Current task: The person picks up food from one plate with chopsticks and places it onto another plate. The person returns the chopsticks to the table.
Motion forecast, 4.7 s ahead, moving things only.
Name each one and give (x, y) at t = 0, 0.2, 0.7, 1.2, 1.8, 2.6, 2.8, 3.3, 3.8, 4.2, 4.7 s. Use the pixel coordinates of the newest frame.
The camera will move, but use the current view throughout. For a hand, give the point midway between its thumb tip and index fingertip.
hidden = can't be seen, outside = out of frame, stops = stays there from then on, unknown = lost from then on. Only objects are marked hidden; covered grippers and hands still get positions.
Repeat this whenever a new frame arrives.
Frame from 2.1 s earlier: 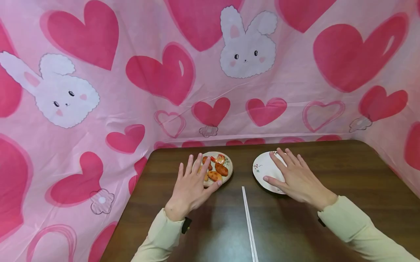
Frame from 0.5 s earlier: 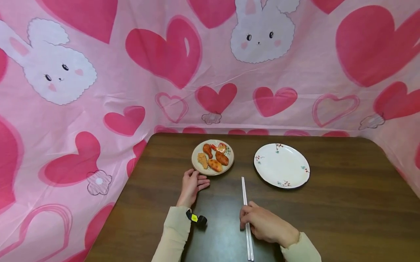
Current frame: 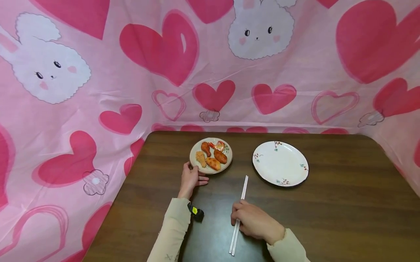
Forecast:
pair of white chopsticks: (239, 215) (238, 214) (243, 217) (245, 219) (242, 216) (242, 192) (245, 196) (248, 194) (253, 191) (253, 191) (259, 201)
right hand: (237, 228) (233, 227) (233, 227) (233, 227) (227, 222) (241, 199) (243, 200) (246, 197) (253, 194) (252, 194) (256, 202)

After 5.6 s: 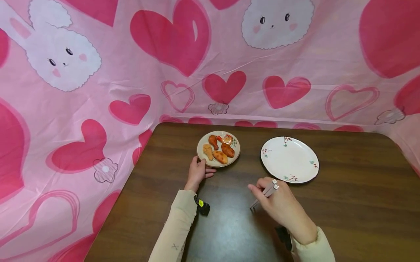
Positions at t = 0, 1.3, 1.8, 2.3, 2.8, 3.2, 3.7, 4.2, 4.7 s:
pair of white chopsticks: (264, 195) (266, 195) (263, 194) (267, 192) (266, 166) (252, 151) (243, 140) (237, 137) (232, 136)
right hand: (255, 196) (252, 198) (251, 198) (252, 195) (253, 166) (241, 152) (233, 140) (227, 137) (223, 135)

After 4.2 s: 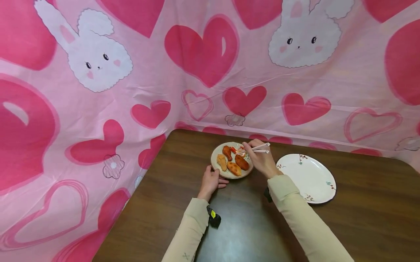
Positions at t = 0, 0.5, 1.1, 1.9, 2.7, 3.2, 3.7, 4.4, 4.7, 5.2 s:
pair of white chopsticks: (255, 149) (250, 148) (248, 149) (251, 149) (254, 153) (257, 153) (265, 154) (287, 154) (300, 155) (314, 158)
shrimp with red tail: (240, 151) (240, 151) (237, 150) (239, 150) (240, 151) (241, 151) (247, 150) (268, 149) (279, 150) (290, 154)
right hand: (245, 148) (241, 145) (237, 148) (240, 148) (243, 150) (246, 150) (253, 149) (277, 147) (289, 146) (303, 149)

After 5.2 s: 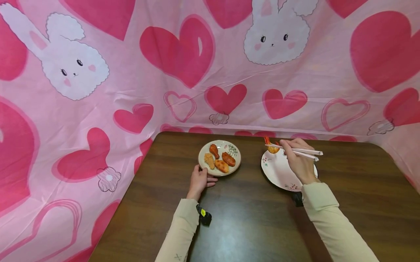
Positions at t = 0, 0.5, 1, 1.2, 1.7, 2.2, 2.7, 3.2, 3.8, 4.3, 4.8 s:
pair of white chopsticks: (293, 150) (302, 151) (306, 152) (306, 153) (303, 153) (302, 153) (302, 152) (302, 152) (302, 151) (305, 150) (298, 147)
shrimp with red tail: (272, 148) (278, 151) (282, 155) (282, 156) stops
right hand: (284, 142) (292, 143) (297, 144) (298, 144) (296, 146) (295, 145) (295, 145) (295, 144) (296, 143) (298, 142) (291, 137)

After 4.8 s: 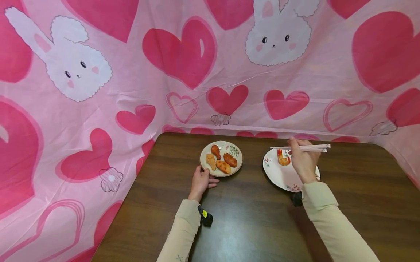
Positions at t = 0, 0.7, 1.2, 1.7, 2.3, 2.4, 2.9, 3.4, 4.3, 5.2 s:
pair of white chopsticks: (300, 148) (280, 147) (261, 151) (241, 156) (234, 157) (233, 157) (232, 156) (230, 156) (222, 162) (226, 155)
right hand: (293, 138) (271, 138) (248, 144) (230, 153) (225, 152) (225, 152) (223, 152) (222, 152) (211, 163) (216, 151)

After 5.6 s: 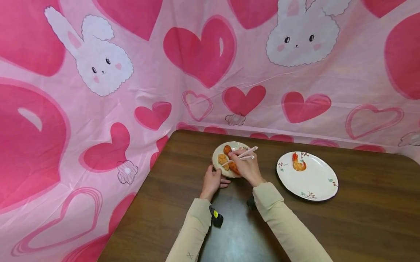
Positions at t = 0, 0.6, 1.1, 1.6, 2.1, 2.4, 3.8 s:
pair of white chopsticks: (240, 157) (242, 158) (246, 160) (253, 161) (255, 164) stops
right hand: (230, 154) (232, 155) (237, 155) (246, 155) (250, 157) stops

